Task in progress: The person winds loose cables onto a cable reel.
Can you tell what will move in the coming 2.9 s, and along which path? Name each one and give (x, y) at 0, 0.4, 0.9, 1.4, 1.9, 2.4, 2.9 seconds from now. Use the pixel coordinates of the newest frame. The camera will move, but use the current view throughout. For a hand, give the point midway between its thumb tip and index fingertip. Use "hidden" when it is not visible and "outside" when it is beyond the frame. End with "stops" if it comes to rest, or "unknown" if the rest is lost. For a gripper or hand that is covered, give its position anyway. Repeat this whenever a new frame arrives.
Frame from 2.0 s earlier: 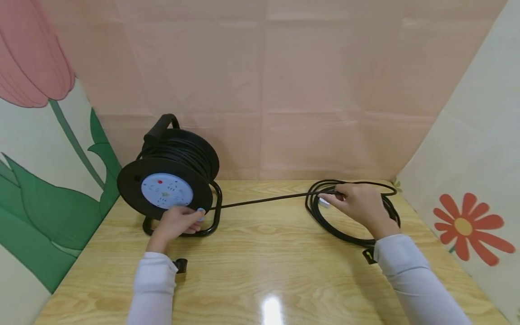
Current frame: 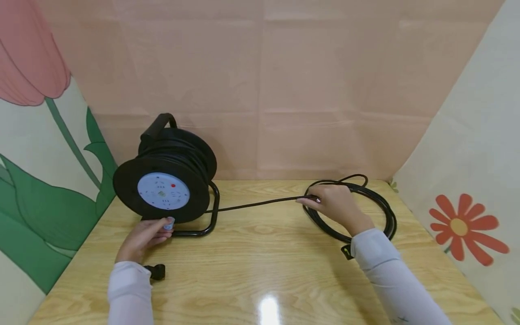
left hand: (186, 221) (174, 220) (161, 215) (155, 210) (146, 205) (138, 196) (136, 190)
right hand: (319, 203) (313, 204) (301, 206) (300, 210) (298, 204) (287, 198) (285, 199)

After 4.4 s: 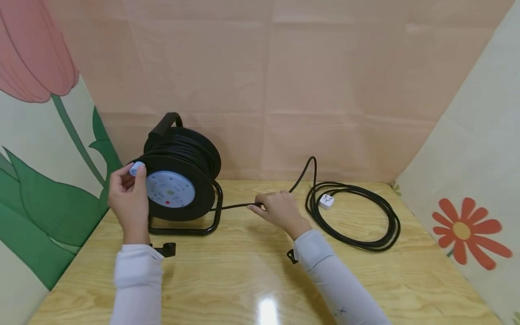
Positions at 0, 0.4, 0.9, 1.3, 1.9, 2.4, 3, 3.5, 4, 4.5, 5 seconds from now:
left hand: (152, 165) (165, 162) (177, 163) (187, 165) (205, 174) (212, 179) (214, 181) (214, 182) (214, 183) stops
right hand: (267, 207) (262, 207) (255, 207) (249, 207) (241, 211) (240, 212) (241, 213) (241, 214) (246, 222) (284, 208) (322, 197)

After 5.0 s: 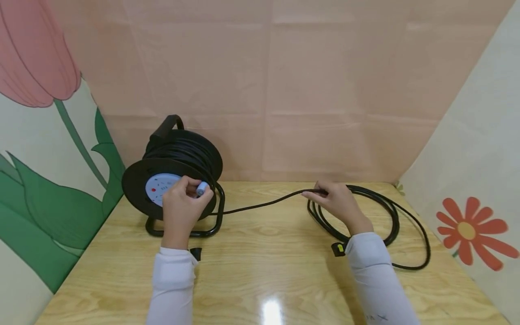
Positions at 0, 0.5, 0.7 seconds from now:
black cable with white plug: (323, 192) (335, 198) hidden
right hand: (323, 198) (349, 207) unknown

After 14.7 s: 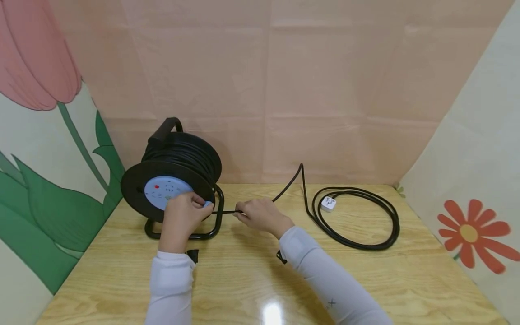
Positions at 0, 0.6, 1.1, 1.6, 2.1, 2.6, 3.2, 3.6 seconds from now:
left hand: (222, 207) (216, 219) (213, 224) (208, 225) (206, 226) (203, 226) (198, 226) unknown
right hand: (250, 215) (244, 215) (237, 217) (234, 222) (245, 226) (280, 223) (318, 206) unknown

